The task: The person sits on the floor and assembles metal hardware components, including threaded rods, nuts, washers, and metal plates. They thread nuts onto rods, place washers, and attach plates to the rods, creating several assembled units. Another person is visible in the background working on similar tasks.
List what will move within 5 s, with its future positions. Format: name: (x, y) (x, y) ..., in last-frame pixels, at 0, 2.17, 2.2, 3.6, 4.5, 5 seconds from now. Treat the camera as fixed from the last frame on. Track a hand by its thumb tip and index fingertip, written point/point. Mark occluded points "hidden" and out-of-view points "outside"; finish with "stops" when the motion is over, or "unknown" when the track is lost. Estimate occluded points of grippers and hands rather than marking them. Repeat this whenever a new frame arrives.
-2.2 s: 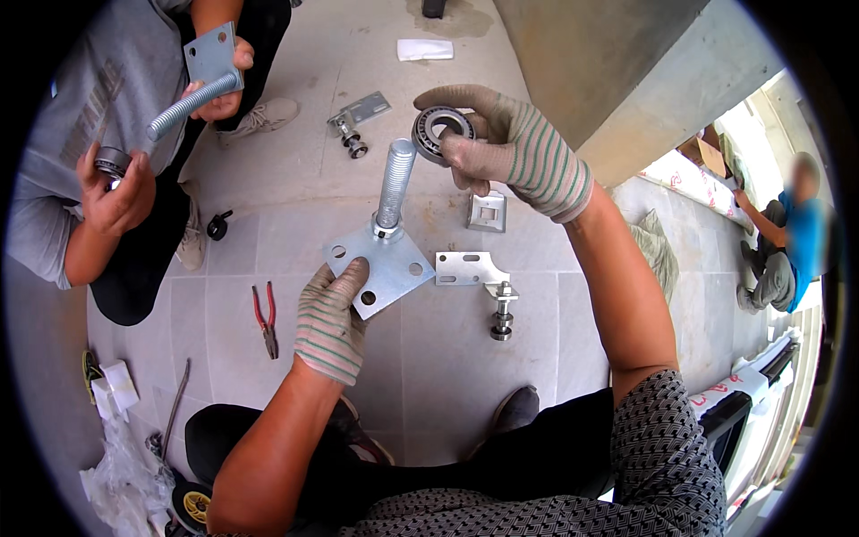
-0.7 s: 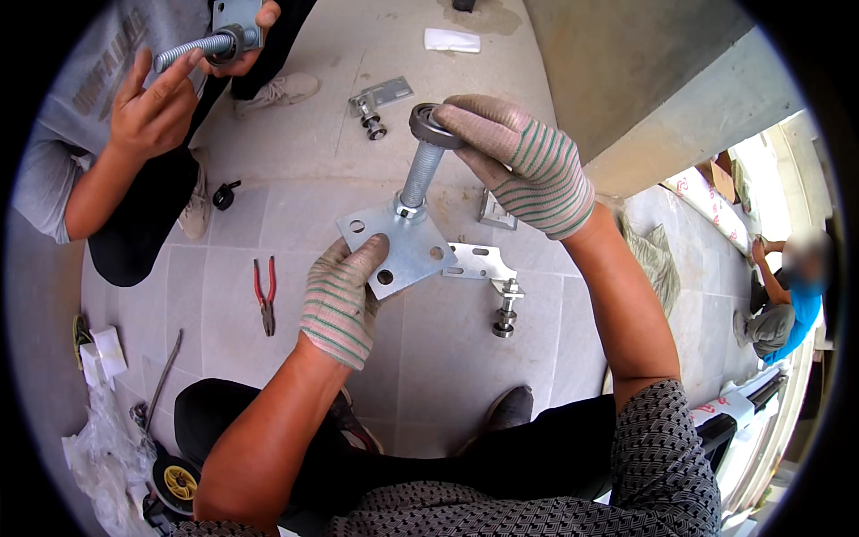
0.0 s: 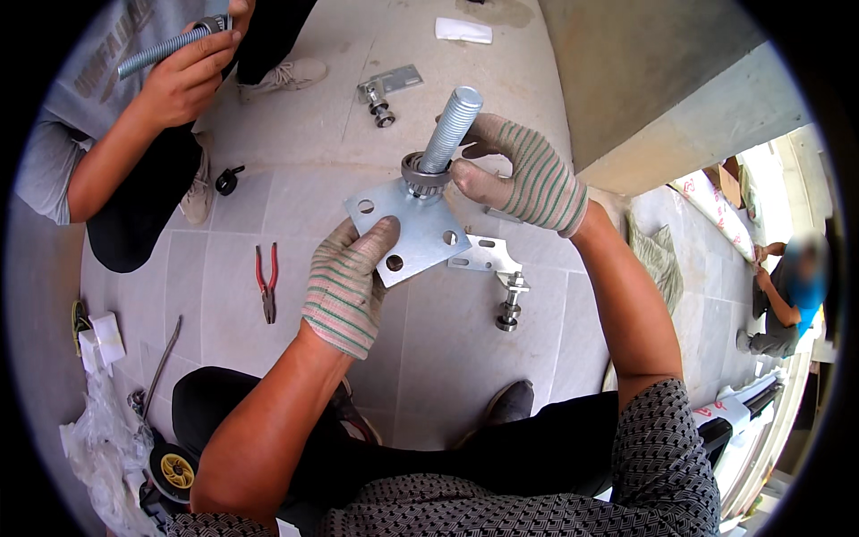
square metal plate with threaded rod and nut: (413, 222) (415, 216) (415, 216) (415, 221) (420, 227) (432, 244)
round steel roller bearing: (425, 172) (433, 160) (433, 160) (432, 169) (426, 189) (436, 219)
left hand: (390, 218)/(391, 207) (397, 213)/(403, 196) (396, 213)/(402, 196) (394, 217)/(401, 202) (396, 224)/(395, 214) (433, 325)/(421, 312)
right hand: (455, 175)/(448, 118) (423, 197)/(434, 127) (422, 197)/(434, 128) (408, 195)/(429, 142) (424, 165)/(446, 160) (425, 211)/(436, 212)

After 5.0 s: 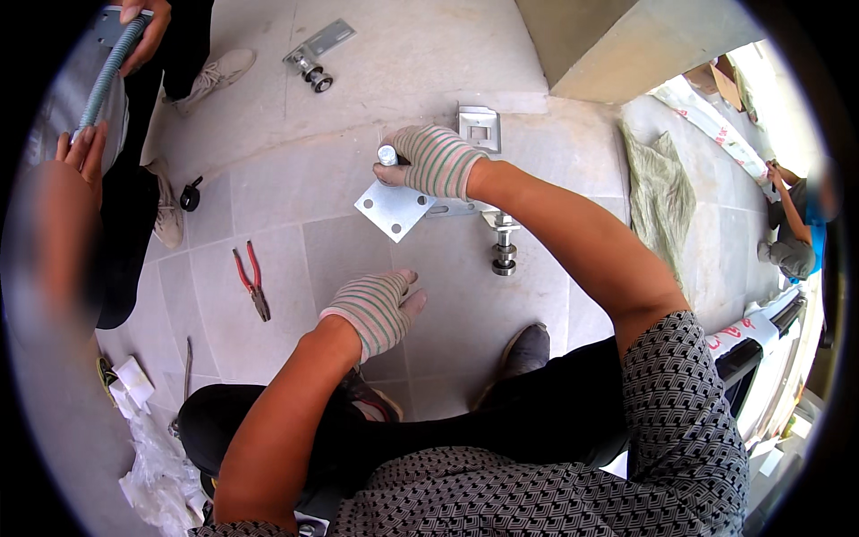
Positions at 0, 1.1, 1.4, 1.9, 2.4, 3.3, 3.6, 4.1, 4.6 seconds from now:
square metal plate with threaded rod and nut: (393, 204) (391, 217) (391, 217) (391, 217) (391, 217) (392, 233) (391, 232) (392, 232) (374, 215)
round steel roller bearing: (393, 175) (390, 192) (390, 192) (390, 192) (390, 192) (390, 211) (391, 210) (390, 210) (353, 188)
left hand: (415, 292)/(403, 278) (428, 328)/(413, 319) (444, 337)/(425, 331) (456, 349)/(434, 346) (443, 319)/(422, 321) (436, 347)/(417, 338) (434, 346)/(415, 336) (434, 342)/(413, 335) (353, 226)/(330, 214)
right hand: (377, 170)/(394, 166) (472, 106)/(475, 110) (482, 122)/(485, 126) (403, 135)/(406, 136) (397, 208)/(395, 187) (387, 213)/(394, 206) (387, 216)/(393, 209) (383, 215)/(391, 208) (379, 175)/(383, 162)

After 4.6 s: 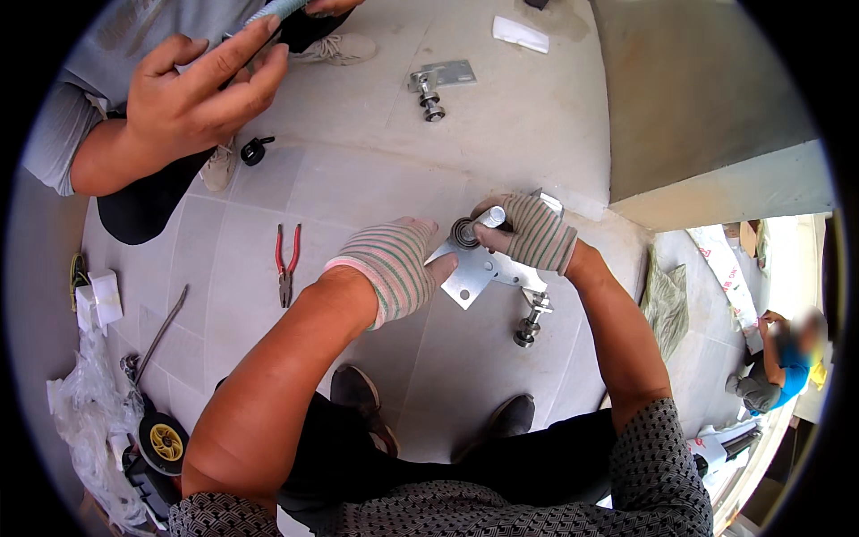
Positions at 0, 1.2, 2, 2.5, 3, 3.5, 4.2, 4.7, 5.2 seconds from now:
square metal plate with threaded rod and nut: (466, 262) (526, 186) (544, 224) (540, 229) (542, 230) (538, 227) (537, 237) stops
round steel roller bearing: (466, 234) (536, 109) (566, 154) (562, 157) (569, 158) (560, 154) (567, 155) stops
left hand: (454, 266)/(421, 242) (461, 101)/(570, 138) (494, 131)/(586, 176) (496, 138)/(585, 183) (494, 138)/(589, 185) (493, 139)/(585, 186) (504, 134)/(586, 177) (504, 144)/(586, 189) (505, 143)/(586, 184)
right hand: (479, 230)/(480, 218) (567, 176)/(585, 54) (546, 195)/(566, 106) (546, 199)/(571, 95) (562, 204)/(584, 92) (578, 190)/(602, 86) (550, 204)/(569, 110) (548, 211)/(556, 111) (544, 203)/(563, 100)

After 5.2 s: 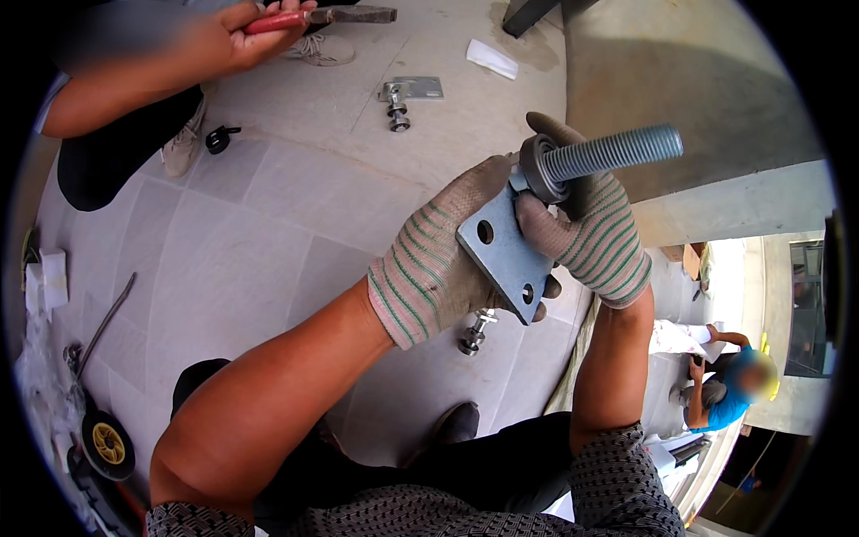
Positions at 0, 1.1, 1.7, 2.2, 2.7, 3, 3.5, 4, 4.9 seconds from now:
left hand: (488, 148)/(549, 193) (487, 144)/(549, 189) (481, 141)/(544, 190) (476, 138)/(539, 179) (474, 136)/(536, 183) (472, 134)/(536, 181) (472, 140)/(537, 183) (471, 142)/(535, 182) (473, 148)/(531, 174)
right hand: (514, 205)/(536, 121) (514, 203)/(536, 117) (502, 198)/(530, 115) (502, 190)/(528, 114) (500, 186)/(527, 116) (505, 191)/(527, 114) (495, 191)/(529, 118) (504, 182)/(533, 110) (499, 181)/(530, 109)

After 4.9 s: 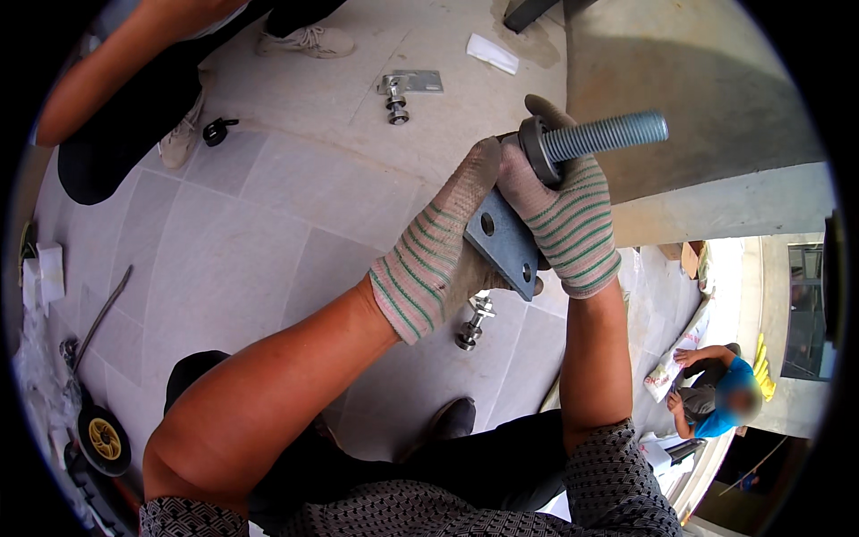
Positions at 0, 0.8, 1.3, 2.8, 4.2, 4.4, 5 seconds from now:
square metal plate with threaded rod and nut: (505, 230) (508, 231) (510, 227) (512, 219) (499, 231) (493, 225) (406, 265)
round steel roller bearing: (540, 150) (546, 152) (546, 150) (544, 149) (524, 175) (503, 183) (444, 226)
left hand: (478, 137)/(535, 166) (469, 123)/(539, 164) (478, 133)/(535, 167) (474, 135)/(532, 175) (499, 190)/(510, 210) (467, 228)/(439, 225) (419, 418)/(394, 397)
right hand: (503, 172)/(534, 102) (499, 155)/(535, 108) (516, 178)/(537, 97) (523, 193)/(532, 105) (576, 146)/(565, 145) (512, 155)/(531, 160) (408, 230)/(429, 234)

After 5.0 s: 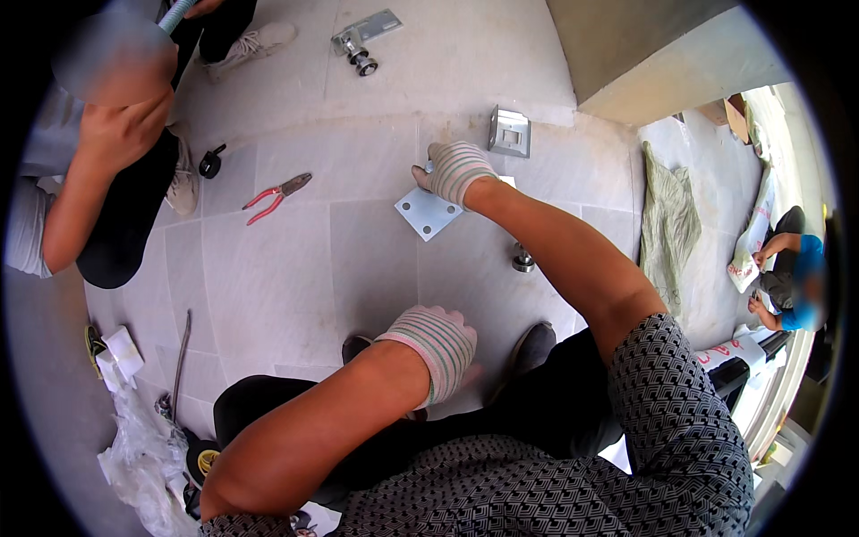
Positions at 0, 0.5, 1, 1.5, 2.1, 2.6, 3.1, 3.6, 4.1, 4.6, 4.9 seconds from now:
round steel roller bearing: (436, 155) (430, 184) stops
left hand: (472, 366)/(446, 348) (465, 354)/(438, 335) (474, 344)/(444, 326) (481, 338)/(451, 321) (478, 331)/(449, 316) (479, 331)/(451, 317) (479, 332)/(450, 317) (482, 336)/(453, 321) (476, 339)/(448, 318) (457, 330)/(435, 296) (451, 323)/(434, 288)
right hand: (416, 171)/(441, 167) (429, 137)/(451, 156) (522, 139)/(521, 153) (532, 138)/(529, 144) (529, 142)/(524, 150) (529, 142)/(524, 150) (529, 141)/(525, 150) (531, 140)/(528, 150) (530, 142)/(526, 151) (511, 142)/(513, 143) (505, 139)/(508, 143)

